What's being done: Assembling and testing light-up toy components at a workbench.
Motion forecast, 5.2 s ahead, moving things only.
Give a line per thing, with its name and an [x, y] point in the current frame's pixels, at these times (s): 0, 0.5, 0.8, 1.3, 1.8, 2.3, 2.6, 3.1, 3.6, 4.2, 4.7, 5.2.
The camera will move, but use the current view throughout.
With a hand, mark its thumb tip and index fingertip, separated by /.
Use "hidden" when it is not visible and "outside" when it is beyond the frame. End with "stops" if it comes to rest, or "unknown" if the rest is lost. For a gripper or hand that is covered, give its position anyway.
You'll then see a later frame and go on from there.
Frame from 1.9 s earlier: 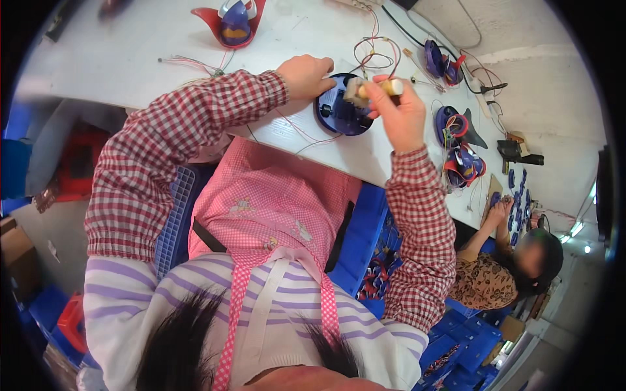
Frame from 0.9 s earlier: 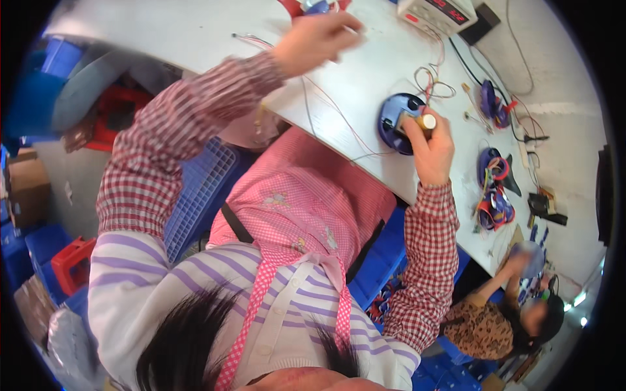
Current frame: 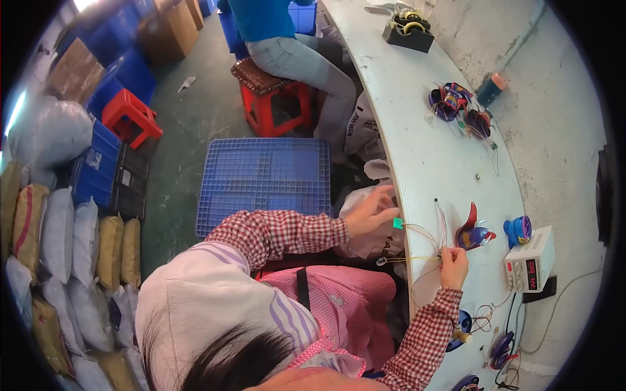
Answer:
wire harness with small circuit boards: [430, 246] [430, 253] [430, 253] [435, 263] [439, 269] [446, 272] [449, 275] [449, 278] [445, 275] [442, 276] [449, 281] [447, 282]
left hand: [392, 213]/[390, 197] [405, 237]/[405, 234] [394, 239]/[396, 238] [392, 255]/[401, 255] [394, 264]/[406, 261] [390, 270]/[397, 273] [396, 274]/[395, 278] [447, 256]/[457, 252] [444, 263]/[443, 262] [441, 262]/[442, 261] [403, 286]/[402, 284] [402, 273]/[402, 273]
right hand: [446, 249]/[446, 254] [449, 262]/[447, 264] [418, 288]/[425, 281] [385, 275]/[385, 269] [391, 281]/[397, 278] [394, 285]/[399, 284] [391, 288]/[395, 288] [395, 294]/[398, 293] [397, 295]/[398, 295] [400, 293]/[400, 293] [404, 295]/[401, 294] [393, 305]/[393, 295]

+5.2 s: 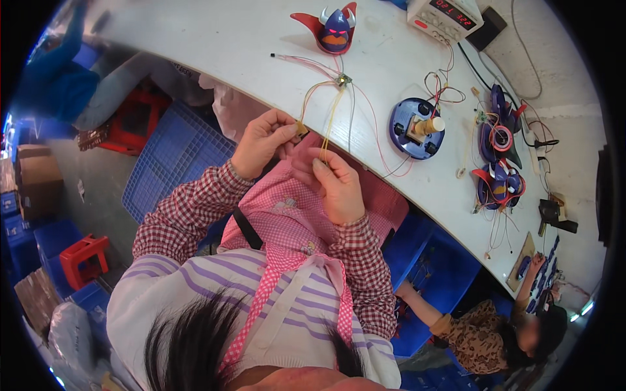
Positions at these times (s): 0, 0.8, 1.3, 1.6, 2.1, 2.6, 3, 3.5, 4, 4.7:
battery test probe with yellow handle: [426, 127] [426, 127] [426, 127] [426, 127] [426, 127] [426, 127] [426, 127] [425, 128] [462, 140] [465, 135]
purple toy head with red collar: [334, 30] [334, 30] [334, 30] [334, 30] [334, 30] [334, 30] [334, 30] [334, 30] [334, 30] [356, 34]
wire harness with small circuit boards: [338, 90] [336, 88] [333, 89] [334, 87] [336, 86] [337, 85] [335, 81] [335, 81] [335, 81] [351, 83]
left hand: [293, 127]/[295, 126] [297, 132]/[302, 123] [295, 134]/[303, 126] [300, 135]/[308, 126] [302, 135]/[309, 129] [300, 134]/[306, 127] [337, 119]/[346, 87] [402, 159]/[420, 99] [340, 91]/[329, 52] [357, 45]/[349, 34]
right hand: [317, 161]/[311, 152] [318, 160]/[320, 150] [319, 158]/[321, 147] [314, 151]/[318, 142] [313, 146]/[317, 139] [310, 145]/[314, 138] [308, 194]/[323, 162] [411, 124]/[421, 119] [464, 131]/[472, 132] [351, 95]/[360, 84]

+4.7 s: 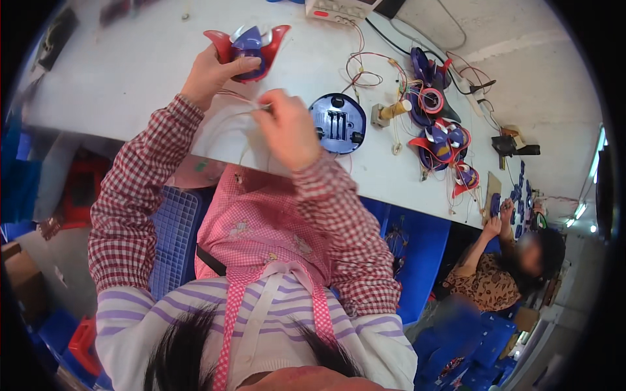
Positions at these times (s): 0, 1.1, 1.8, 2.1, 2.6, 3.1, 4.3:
purple toy head with red collar: [248, 54] [106, 58] [93, 46] stops
wire harness with small circuit boards: [256, 108] [144, 69] hidden hidden hidden hidden hidden
purple toy head with red collar: [439, 144] [439, 144] [439, 144] [439, 144] [427, 137] [418, 153] [432, 173]
round purple toy base: hidden hidden [442, 161] [442, 161] [423, 157] [422, 178] [416, 190]
left hand: [254, 63]/[246, 51] [116, 65]/[110, 47] [167, 59]/[167, 41] [415, 174]/[421, 152] [436, 144]/[423, 118] [425, 156]/[414, 131] [425, 191]/[432, 164]
right hand: [262, 115]/[268, 100] [314, 149]/[323, 130] [319, 149]/[333, 133] [454, 172]/[458, 172] [420, 161]/[434, 158] [416, 177]/[436, 176] [422, 193]/[430, 191]

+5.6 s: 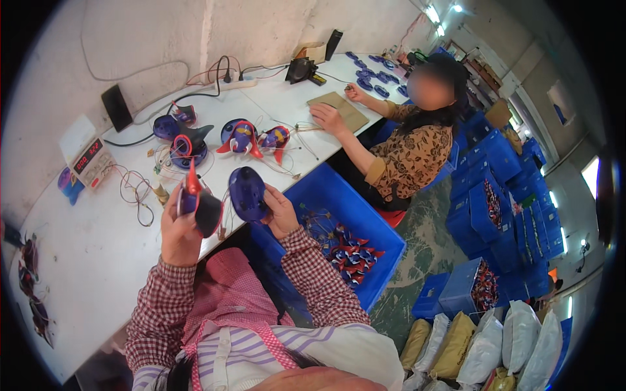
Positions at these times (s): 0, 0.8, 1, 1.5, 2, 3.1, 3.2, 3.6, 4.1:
battery test probe with yellow handle: [161, 194] [161, 194] [161, 194] [161, 194] [164, 190] [161, 240] [163, 237] [153, 242] [153, 242]
purple toy head with red collar: [196, 203] [85, 284] [83, 257] [78, 261] [78, 266] stops
round purple toy base: [248, 194] [192, 231] [168, 246] [157, 244] [157, 244] [166, 243] [160, 244] stops
wire harness with small circuit boards: [222, 231] [123, 311] [110, 301] [98, 299] [98, 299] [98, 299] [98, 299] [103, 300] [112, 312]
left hand: [192, 217]/[190, 179] [93, 290]/[72, 275] [88, 264]/[72, 253] [83, 267]/[70, 265] [141, 258]/[130, 247] [151, 242]/[146, 236] [143, 256]/[134, 246] [101, 308]/[95, 295] [140, 340]/[135, 335]
right hand: [265, 192]/[260, 187] [218, 229]/[212, 227] [189, 237]/[187, 235] [183, 218]/[188, 204] [162, 188]/[164, 185] [166, 243]/[160, 234] [168, 239]/[163, 230] [177, 327]/[166, 313] [145, 341]/[142, 342]

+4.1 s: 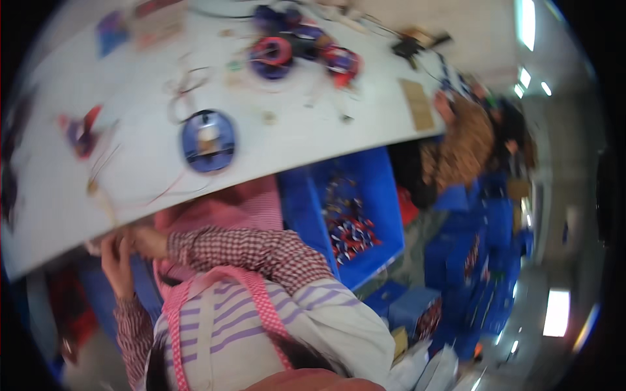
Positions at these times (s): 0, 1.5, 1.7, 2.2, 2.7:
wire harness with small circuit boards: [100, 200] [109, 190] [107, 192] stops
left hand: [123, 245]/[118, 236] [90, 182]/[84, 170] [87, 183]/[83, 174] [81, 191]/[81, 189] [80, 191]/[86, 187]
right hand: [127, 246]/[123, 246] [130, 206]/[132, 203] stops

